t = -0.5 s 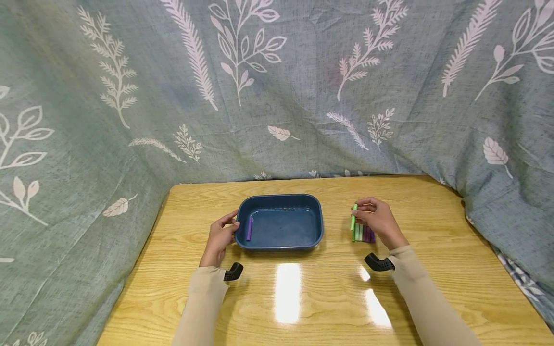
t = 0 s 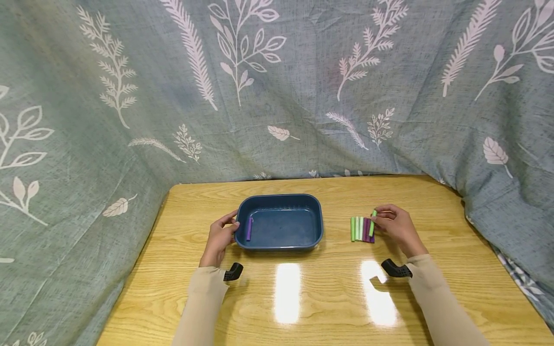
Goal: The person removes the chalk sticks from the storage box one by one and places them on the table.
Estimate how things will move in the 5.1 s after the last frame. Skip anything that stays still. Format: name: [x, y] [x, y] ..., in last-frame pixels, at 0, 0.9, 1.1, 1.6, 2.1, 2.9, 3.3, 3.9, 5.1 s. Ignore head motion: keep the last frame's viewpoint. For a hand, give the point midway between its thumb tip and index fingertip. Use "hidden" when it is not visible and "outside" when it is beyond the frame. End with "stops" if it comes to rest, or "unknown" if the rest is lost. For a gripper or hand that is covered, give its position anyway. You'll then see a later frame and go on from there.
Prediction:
right hand: [367, 214] [373, 222] [372, 219] [351, 212] [330, 207] [297, 203] [280, 208] [263, 212] [247, 224]

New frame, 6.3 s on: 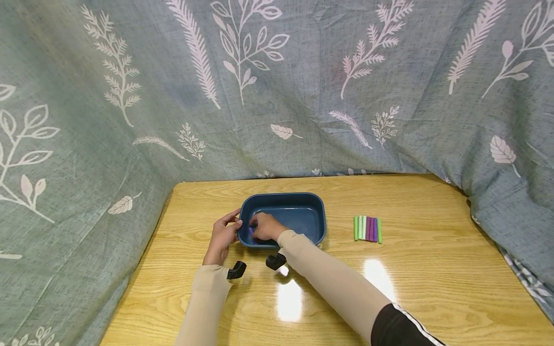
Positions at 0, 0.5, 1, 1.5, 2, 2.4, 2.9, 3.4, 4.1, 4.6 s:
purple chalk stick: [252, 231] [254, 231] [263, 225] [284, 214] [305, 207] [327, 206] [354, 210] [377, 219] [388, 228] [388, 229]
right hand: [243, 232] [246, 233] [254, 224] [275, 211] [298, 202] [320, 202] [348, 204] [372, 214] [383, 223] [383, 224]

